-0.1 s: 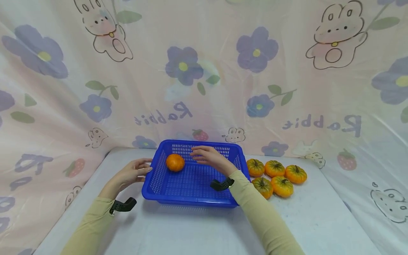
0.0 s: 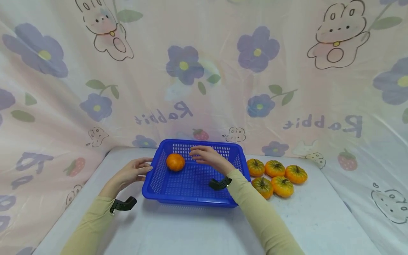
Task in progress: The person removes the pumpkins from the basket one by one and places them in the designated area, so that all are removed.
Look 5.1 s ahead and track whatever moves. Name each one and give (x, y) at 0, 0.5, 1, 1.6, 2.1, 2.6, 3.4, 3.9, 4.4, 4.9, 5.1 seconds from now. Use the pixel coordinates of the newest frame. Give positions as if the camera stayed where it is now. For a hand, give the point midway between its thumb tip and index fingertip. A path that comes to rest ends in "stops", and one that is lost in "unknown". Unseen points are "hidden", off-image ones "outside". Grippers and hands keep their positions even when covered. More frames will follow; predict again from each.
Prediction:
right hand: (192, 151) (186, 152) (183, 154) (179, 162) (176, 162) (175, 163) (176, 163) (178, 160) (181, 158) stops

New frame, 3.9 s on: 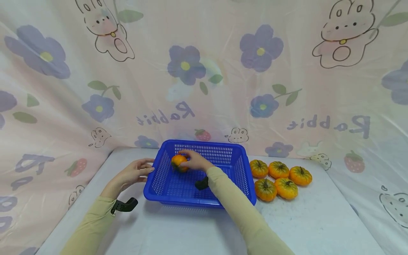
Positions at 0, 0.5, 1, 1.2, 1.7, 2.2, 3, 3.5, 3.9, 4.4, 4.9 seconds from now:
small orange pumpkin: (180, 164) (182, 162) (184, 162) (185, 162) (192, 157) (196, 152) (205, 154) (223, 162) (243, 161) (267, 165) (294, 174)
right hand: (180, 161) (183, 158) (183, 159) (185, 159) (194, 152) (200, 147) (211, 150) (229, 158) (252, 159) (280, 161) (308, 172)

